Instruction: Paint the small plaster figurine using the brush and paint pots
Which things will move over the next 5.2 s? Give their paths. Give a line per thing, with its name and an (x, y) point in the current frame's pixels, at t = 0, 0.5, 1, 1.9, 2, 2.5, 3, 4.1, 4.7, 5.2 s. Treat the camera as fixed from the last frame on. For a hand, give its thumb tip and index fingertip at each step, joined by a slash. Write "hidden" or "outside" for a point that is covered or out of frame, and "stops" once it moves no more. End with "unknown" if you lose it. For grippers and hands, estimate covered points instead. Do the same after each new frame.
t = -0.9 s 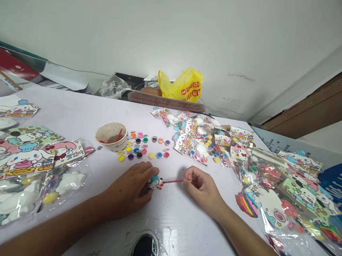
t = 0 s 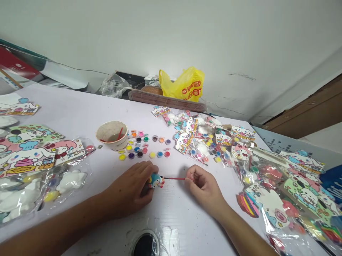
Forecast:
thin red paintbrush: (176, 178) (175, 179) (175, 181) (176, 181) (176, 181) (175, 182) (178, 179) (167, 139) stops
right hand: (183, 181)/(188, 184) (183, 182)/(188, 184) (183, 183)/(188, 185) (184, 184)/(188, 186) (184, 184)/(189, 186) (183, 184)/(188, 186) (186, 181)/(190, 183) (174, 140)/(177, 143) (175, 136)/(179, 143) (173, 138)/(176, 144)

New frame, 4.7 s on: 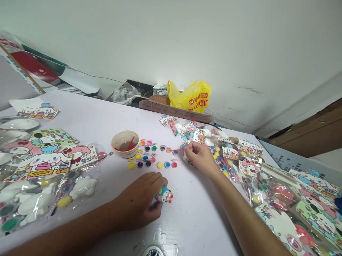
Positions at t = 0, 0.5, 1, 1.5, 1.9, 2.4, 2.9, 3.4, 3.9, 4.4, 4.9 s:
small painted plaster figurine: (164, 195) (164, 196) (164, 193) (163, 190) (164, 189) (165, 190) (166, 190) (165, 194) (166, 199) (167, 201) (167, 203)
thin red paintbrush: (176, 149) (176, 151) (183, 153) (189, 192) (185, 194) (183, 195) (182, 196) (183, 198) (181, 201) (183, 204) (185, 208)
left hand: (155, 203)/(167, 191) (154, 203)/(167, 191) (154, 201)/(165, 189) (155, 196)/(164, 187) (153, 195)/(167, 186) (154, 193)/(169, 187) (154, 193)/(170, 188) (152, 198)/(169, 190) (152, 202)/(169, 194) (152, 203)/(170, 196) (153, 208)/(169, 200)
right hand: (184, 148)/(188, 155) (182, 149)/(184, 155) (190, 152)/(192, 159) (197, 193)/(199, 199) (194, 196)/(195, 201) (191, 197)/(194, 202) (191, 198)/(194, 203) (190, 199)/(194, 204) (189, 203)/(194, 207) (191, 206)/(195, 208) (194, 212)/(198, 215)

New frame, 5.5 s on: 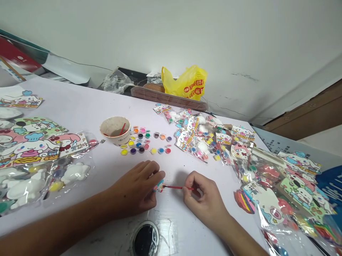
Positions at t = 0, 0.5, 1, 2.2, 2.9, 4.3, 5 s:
right hand: (186, 191)/(190, 194) (187, 196)/(191, 201) (187, 192)/(192, 195) (184, 188)/(189, 189) (185, 183)/(192, 188) (184, 183)/(189, 190) (186, 183)/(192, 189)

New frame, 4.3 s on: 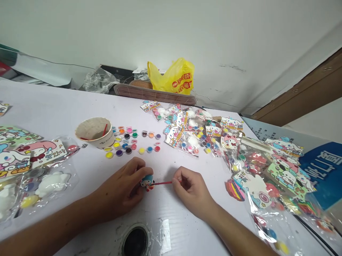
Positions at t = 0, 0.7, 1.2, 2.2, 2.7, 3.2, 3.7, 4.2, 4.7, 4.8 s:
small painted plaster figurine: (147, 182) (147, 182) (146, 180) (145, 175) stops
thin red paintbrush: (166, 183) (169, 180) (167, 182) (170, 157) (155, 133) (156, 134) (168, 142) (167, 172) stops
left hand: (135, 186)/(152, 178) (136, 186)/(151, 177) (136, 186)/(151, 176) (144, 181)/(143, 173) (142, 183)/(144, 176) (143, 183)/(144, 176) (146, 180)/(142, 175) stops
right hand: (174, 180)/(178, 187) (176, 180)/(182, 185) (176, 180)/(181, 186) (178, 155)/(179, 160) (163, 133)/(165, 135) (162, 132)/(165, 136) (176, 139)/(179, 146) (177, 166)/(181, 176) stops

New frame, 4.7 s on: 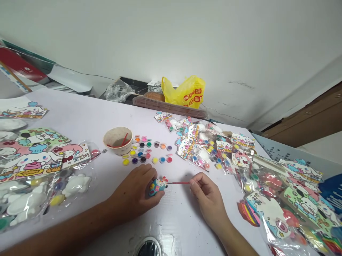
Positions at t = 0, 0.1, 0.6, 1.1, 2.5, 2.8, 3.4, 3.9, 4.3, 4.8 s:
thin red paintbrush: (181, 183) (179, 184) (181, 184) (178, 184) (180, 184) (178, 186) (177, 194) (177, 194) (174, 198) (172, 200)
right hand: (189, 179)/(193, 190) (189, 179)/(193, 190) (189, 180)/(193, 190) (189, 181)/(192, 191) (190, 182)/(192, 192) (187, 186)/(189, 196) (185, 197)/(187, 209) (183, 198)/(184, 211) (180, 203)/(180, 216) (178, 205)/(177, 216)

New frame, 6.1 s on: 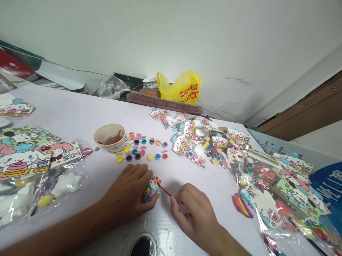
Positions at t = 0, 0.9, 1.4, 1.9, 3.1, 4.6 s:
thin red paintbrush: (168, 193) (170, 193) (173, 191) (174, 188) (176, 184) (163, 143)
right hand: (175, 196)/(179, 212) (178, 196)/(183, 210) (182, 194)/(187, 207) (185, 190)/(189, 202) (188, 185)/(190, 196) (171, 140)/(173, 145)

